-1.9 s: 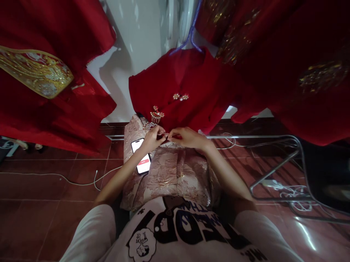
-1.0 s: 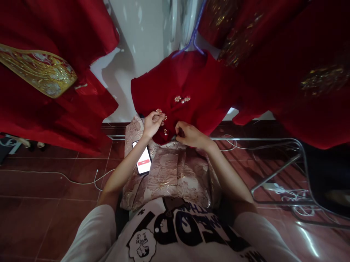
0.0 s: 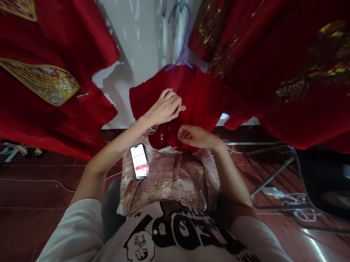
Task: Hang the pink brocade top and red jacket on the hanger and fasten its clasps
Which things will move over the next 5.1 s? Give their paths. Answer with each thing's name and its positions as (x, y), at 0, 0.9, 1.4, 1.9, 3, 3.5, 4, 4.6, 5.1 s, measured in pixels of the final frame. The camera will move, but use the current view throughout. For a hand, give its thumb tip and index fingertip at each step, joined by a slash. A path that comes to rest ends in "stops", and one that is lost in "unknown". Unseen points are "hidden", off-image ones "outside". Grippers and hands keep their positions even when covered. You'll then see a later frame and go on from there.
red jacket with jeweled clasps: (178, 103) (179, 89) (181, 91) (144, 134) stops
pink brocade top: (171, 176) (171, 162) stops
right hand: (182, 140)/(181, 139) (194, 94)/(203, 91) (203, 98)/(213, 93) (213, 103)/(212, 104) (234, 103)/(230, 98) (233, 115)/(231, 115) (237, 111)/(237, 109) (251, 111)/(252, 110) (247, 105)/(250, 103)

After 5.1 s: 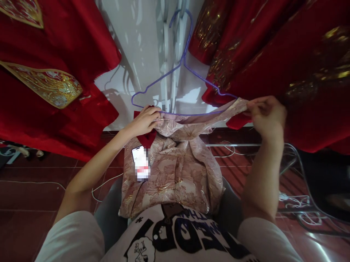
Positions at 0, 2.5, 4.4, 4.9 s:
red jacket with jeweled clasps: (147, 138) (147, 138) (158, 103) (163, 103)
right hand: (248, 107)/(251, 105) (218, 89)/(216, 94) (163, 91)/(171, 93) (195, 113)/(203, 110)

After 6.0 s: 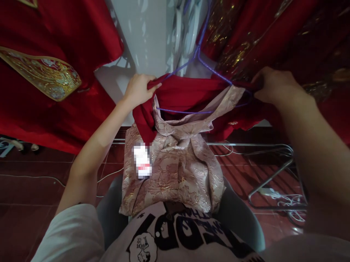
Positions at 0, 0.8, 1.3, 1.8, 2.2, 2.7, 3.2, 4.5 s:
red jacket with jeweled clasps: (186, 96) (185, 98) (183, 102) stops
left hand: (161, 85)/(155, 88) (161, 85)/(155, 89) (160, 85)/(154, 85) (174, 108)/(174, 107) (175, 111)/(176, 103) (171, 113)/(173, 111) (178, 114)/(177, 113) (180, 129)/(187, 115)
right hand: (254, 92)/(250, 83) (237, 108)/(248, 110) (184, 106)/(198, 108) (182, 104)/(189, 104) (180, 113)/(184, 104) (179, 111)/(181, 105) (182, 113)/(183, 107) (181, 126)/(184, 106)

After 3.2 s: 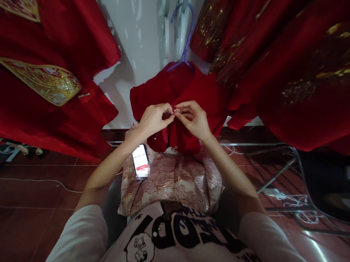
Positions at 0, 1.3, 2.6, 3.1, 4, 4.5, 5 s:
left hand: (172, 115)/(172, 114) (176, 129)/(182, 116) (166, 137)/(166, 135) (160, 135)/(160, 124) (159, 127)/(159, 121) (157, 125)/(160, 121) (156, 125)/(159, 121)
right hand: (175, 114)/(177, 108) (177, 126)/(178, 107) (170, 138)/(175, 134) (168, 133)/(168, 134) (165, 136)/(161, 126) (162, 139)/(159, 123) (162, 140)/(159, 124)

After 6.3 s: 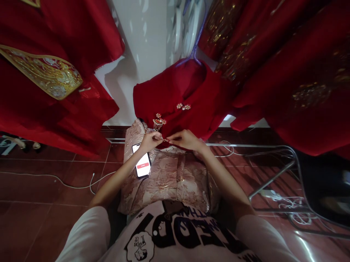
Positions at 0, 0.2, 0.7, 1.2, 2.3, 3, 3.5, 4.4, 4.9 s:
red jacket with jeweled clasps: (178, 100) (179, 100) (179, 100) (178, 100) (179, 101) (179, 100) (184, 101) (185, 100) (186, 89)
pink brocade top: (171, 175) (171, 175) (171, 175) (171, 175) (171, 175) (171, 175) (171, 175) (171, 175) (174, 165)
left hand: (162, 141)/(161, 138) (162, 142)/(163, 139) (162, 141)/(163, 139) (160, 140)/(163, 139) (165, 140)/(163, 143) (162, 118)/(161, 119) (178, 112)/(182, 106) (172, 110)/(170, 111) (154, 109)/(152, 113)
right hand: (170, 142)/(166, 142) (170, 145)/(167, 143) (167, 139)/(168, 137) (167, 139)/(165, 138) (176, 129)/(177, 128) (177, 130)/(177, 129) (179, 128)/(179, 127) (174, 93)/(182, 83) (200, 99)/(218, 87)

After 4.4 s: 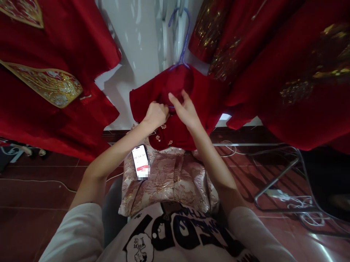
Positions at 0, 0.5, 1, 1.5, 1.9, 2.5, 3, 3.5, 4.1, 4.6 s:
red jacket with jeweled clasps: (176, 103) (177, 92) (177, 96) (158, 116) stops
pink brocade top: (171, 178) (172, 166) stops
left hand: (168, 112)/(166, 114) (151, 113)/(150, 116) (139, 99)/(137, 95) (141, 93)/(138, 94) (144, 93)/(145, 93) (138, 113)/(136, 118) (152, 128)/(154, 116) (155, 142)/(156, 121) (163, 114)/(163, 113) (165, 123)/(165, 123)
right hand: (168, 97)/(176, 87) (194, 101)/(211, 89) (205, 100)/(219, 88) (209, 100)/(214, 98) (222, 97)/(217, 93) (230, 111)/(223, 113) (226, 119)/(225, 117) (230, 112)/(229, 110) (233, 109)/(232, 108) (243, 109)/(240, 110)

